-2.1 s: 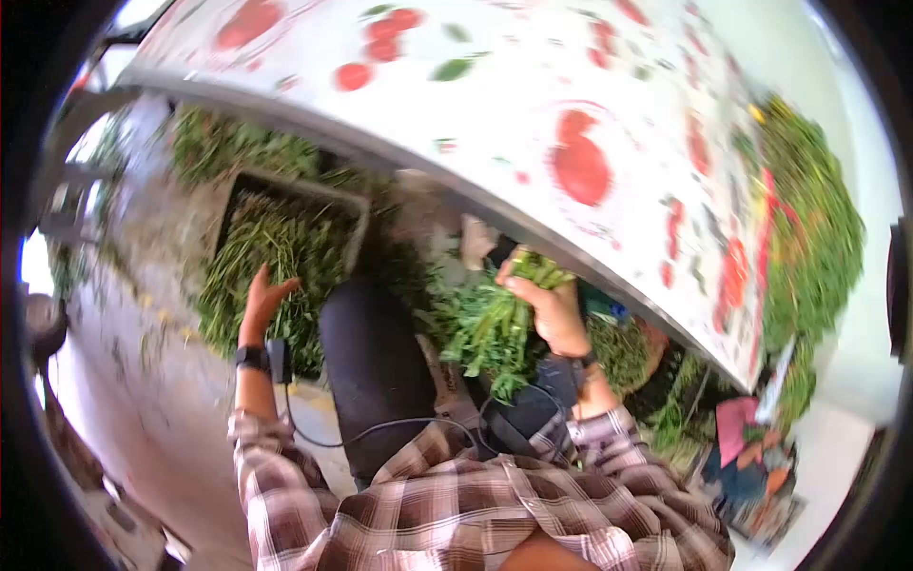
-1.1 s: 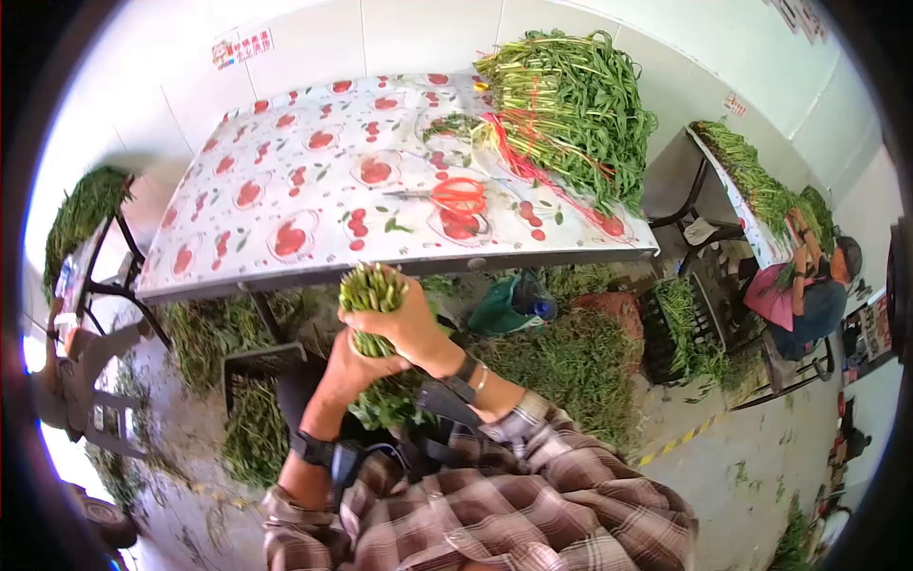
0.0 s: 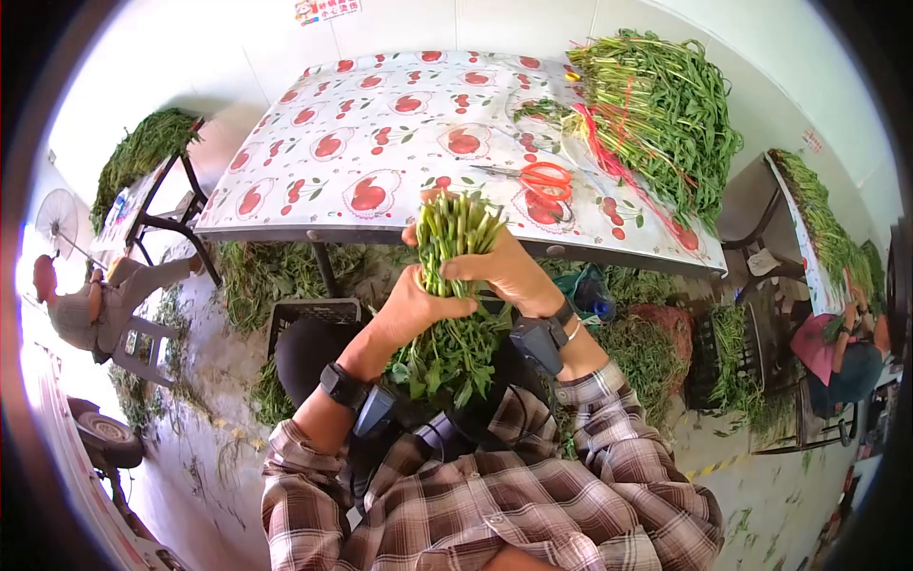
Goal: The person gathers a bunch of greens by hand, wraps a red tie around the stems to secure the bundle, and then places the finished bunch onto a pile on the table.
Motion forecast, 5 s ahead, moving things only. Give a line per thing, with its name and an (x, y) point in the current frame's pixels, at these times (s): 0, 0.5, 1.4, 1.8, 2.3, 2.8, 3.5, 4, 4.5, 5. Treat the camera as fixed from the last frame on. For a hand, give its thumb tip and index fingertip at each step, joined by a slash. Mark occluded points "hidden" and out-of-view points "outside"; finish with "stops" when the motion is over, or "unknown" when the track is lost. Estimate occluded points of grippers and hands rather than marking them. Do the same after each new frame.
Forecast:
large bunch of leafy greens: (452, 293) (438, 289) (455, 274) (457, 280) (464, 281) (458, 282) (462, 282) (461, 281) (456, 280) (452, 278)
small handful of green stalks: hidden hidden hidden hidden hidden hidden hidden hidden (303, 351) (324, 352)
left hand: (471, 305)/(473, 280) (467, 288)/(444, 227) (191, 290)/(201, 271) (275, 368)/(277, 362) (314, 366)/(316, 363) (316, 367)/(313, 364) (321, 348)/(315, 348) (311, 349)/(311, 350) (303, 348)/(301, 349) (330, 360)/(325, 361)
right hand: (440, 262)/(429, 204) (427, 239)/(419, 231) (464, 194)/(458, 194) (462, 197)/(457, 197) (466, 203)/(469, 185) (458, 204)/(463, 187) (458, 204)/(468, 184) (458, 206)/(469, 181) (451, 208)/(465, 183) unknown

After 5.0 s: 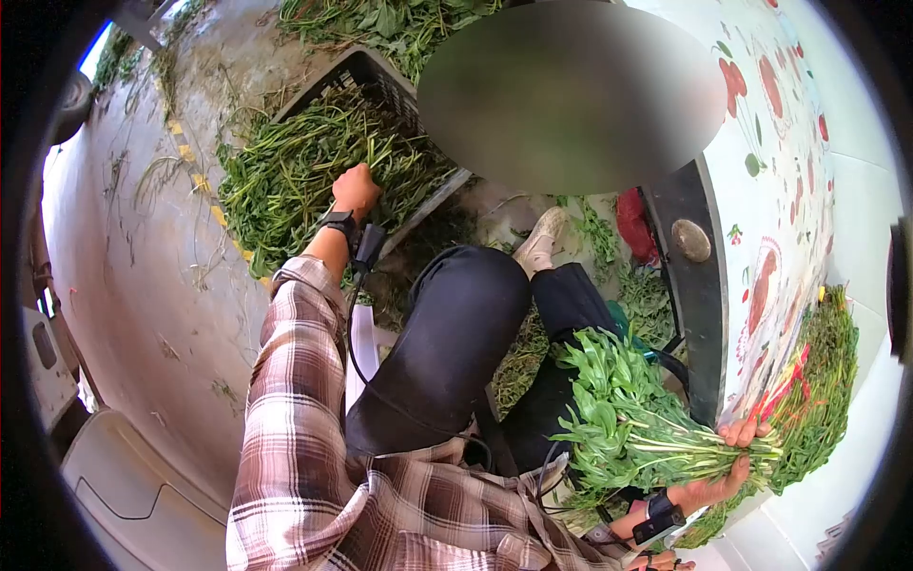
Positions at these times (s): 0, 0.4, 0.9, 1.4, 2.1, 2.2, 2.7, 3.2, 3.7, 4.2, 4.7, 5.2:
large bunch of leafy greens: (658, 435) (660, 434) (666, 439) (670, 460) (668, 468) (670, 467) (674, 476) (658, 509) (666, 500) (688, 485) (689, 484) (695, 489)
small handful of green stalks: (374, 168) (352, 170) (309, 185) (159, 218) (157, 185) (131, 220) (688, 570) (671, 504) (670, 477) (678, 464) (684, 470) (696, 470)
left hand: (373, 187)/(364, 180) (356, 180)/(347, 171) (298, 180)/(297, 173) (115, 201)/(122, 174) (79, 175)/(110, 135) (55, 190)/(88, 159) outside/(748, 556) (717, 498)/(719, 479) (713, 481)/(739, 445) (714, 476)/(739, 426) (715, 475)/(724, 456) (730, 473)/(742, 452)

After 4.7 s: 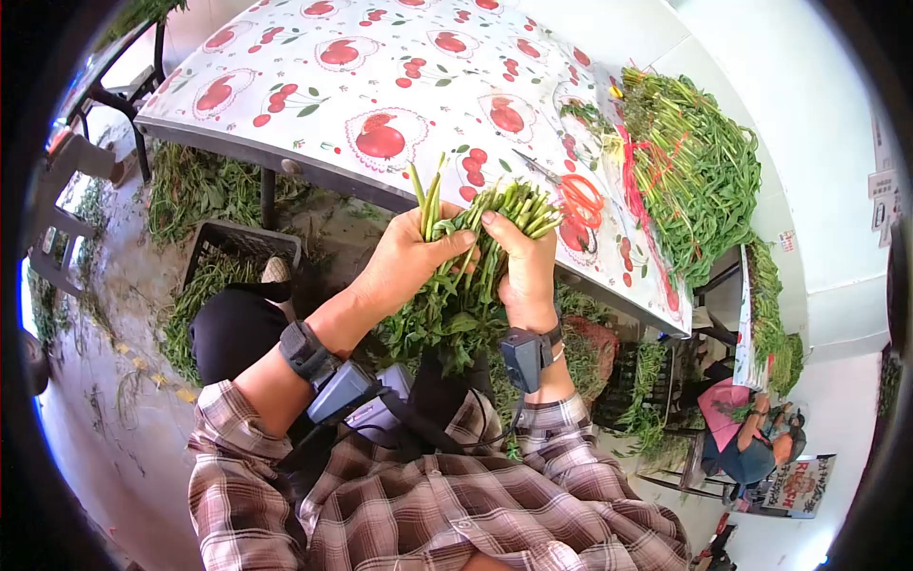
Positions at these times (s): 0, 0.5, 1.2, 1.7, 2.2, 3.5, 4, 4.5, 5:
large bunch of leafy greens: (485, 271) (476, 265) (477, 266) (471, 263) (471, 267) (463, 282) (491, 274) (486, 267) (481, 271)
small handful of green stalks: (431, 257) (424, 244) (425, 242) (404, 224) (396, 225) (421, 244) (439, 253) (423, 244) (385, 228)
left hand: (473, 237)/(476, 222) (464, 218)/(469, 200) (462, 214)/(466, 210) (433, 181)/(436, 179) (426, 172)/(430, 175) (475, 203)/(474, 193) (484, 258)/(475, 232) (472, 230)/(472, 219) (414, 159)/(436, 162)
right hand: (490, 215)/(496, 194) (491, 204)/(495, 189) (480, 209)/(491, 191) (478, 215)/(492, 194) (473, 223)/(482, 202) (465, 235)/(472, 202) (505, 207)/(514, 182) (507, 207)/(505, 194) (501, 211)/(504, 195)

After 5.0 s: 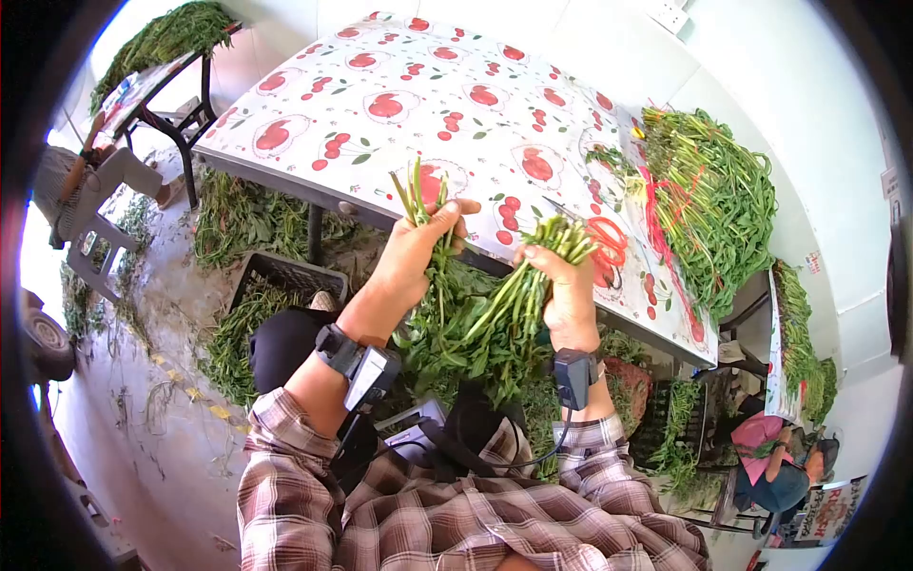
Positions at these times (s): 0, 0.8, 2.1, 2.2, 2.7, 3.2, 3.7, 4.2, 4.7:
large bunch of leafy greens: (514, 303) (473, 299) (505, 304) (503, 305) (500, 309) (539, 299) (536, 314) (534, 319) (540, 309)
small handful of green stalks: (432, 264) (429, 252) (478, 281) (479, 280) (485, 283) (407, 236) (166, 226) (239, 268) hidden
left hand: (456, 206)/(475, 208) (461, 215)/(480, 202) (509, 262)/(506, 237) (506, 266)/(504, 236) (512, 281)/(512, 244) (387, 159)/(418, 167) (122, 155)/(144, 150) (257, 269)/(245, 268) (413, 174)/(418, 156)
right hand: (531, 250)/(533, 236) (463, 250)/(468, 229) (510, 244)/(514, 225) (507, 246)/(513, 228) (506, 251)/(510, 234) (591, 234)/(583, 234) (611, 245)/(597, 244) (607, 245)/(597, 244) (579, 254)/(582, 243)

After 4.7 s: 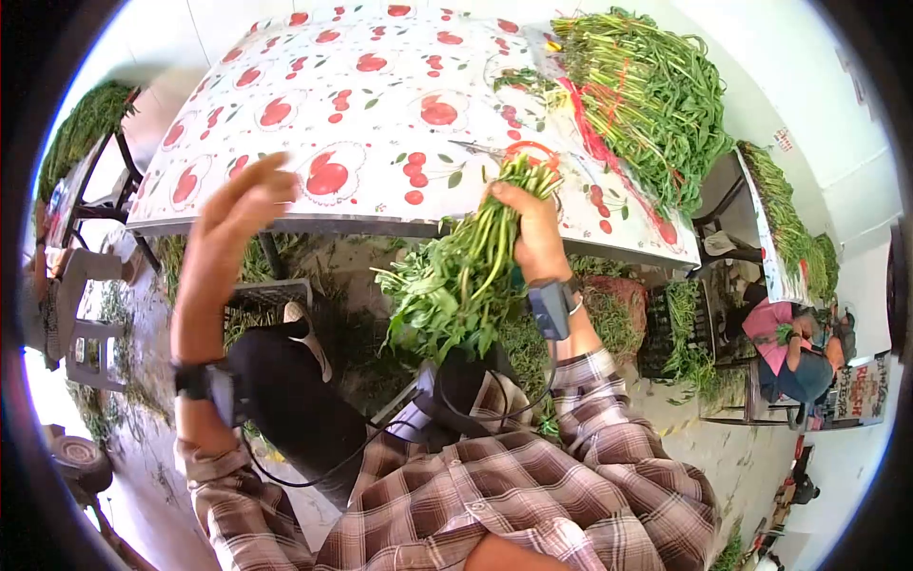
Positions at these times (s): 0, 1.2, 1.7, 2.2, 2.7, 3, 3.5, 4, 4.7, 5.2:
large bunch of leafy greens: (471, 260) (431, 275) (434, 273) (430, 272) (418, 251) (412, 248) (412, 260) (422, 257) (388, 231) (403, 234)
left hand: (267, 186)/(281, 161) (470, 275)/(467, 226) (468, 283)/(469, 241) (466, 273)/(466, 245) (447, 233)/(441, 202) (443, 240)/(443, 202) (442, 256)/(446, 208) (452, 255)/(445, 223) (397, 215)/(388, 179) (414, 218)/(405, 160)
right hand: (494, 189)/(496, 177) (418, 220)/(423, 164) (457, 173)/(429, 167) (451, 184)/(421, 179) (420, 204)/(448, 166) (438, 190)/(444, 169) (437, 210)/(444, 183) (426, 172)/(413, 156) (643, 189)/(635, 186) (598, 147)/(594, 148)

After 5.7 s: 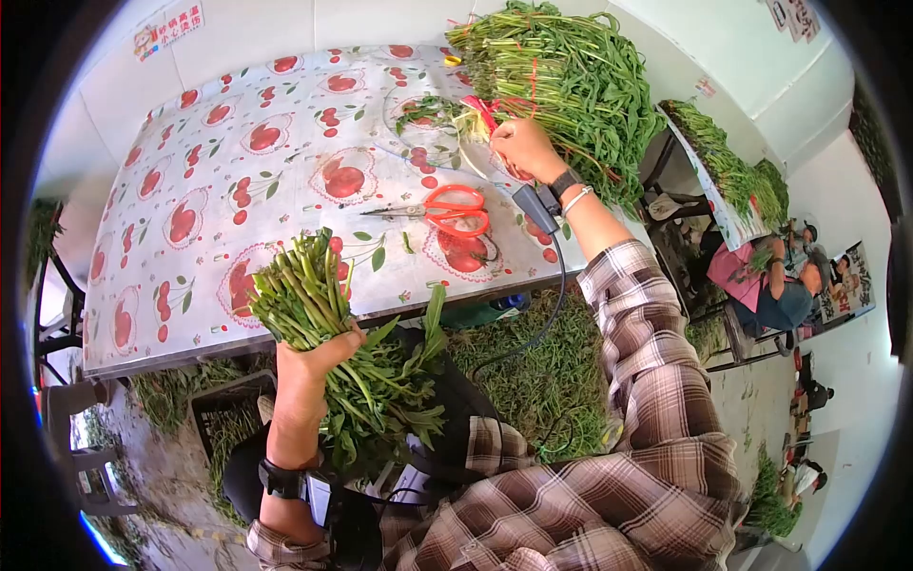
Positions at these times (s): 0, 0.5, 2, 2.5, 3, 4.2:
thin red tie: hidden hidden (486, 123) (521, 95) (490, 109) (515, 59)
left hand: (354, 336)/(328, 275) (352, 339)/(342, 303) (358, 343)/(342, 302) (358, 348)/(345, 315) (357, 347)/(346, 318) (363, 349)/(351, 322)
right hand: (491, 144)/(492, 142) (489, 150)/(496, 150) (477, 106)/(477, 108) (518, 83)/(518, 84) (492, 96)/(497, 94) outside/(524, 3)

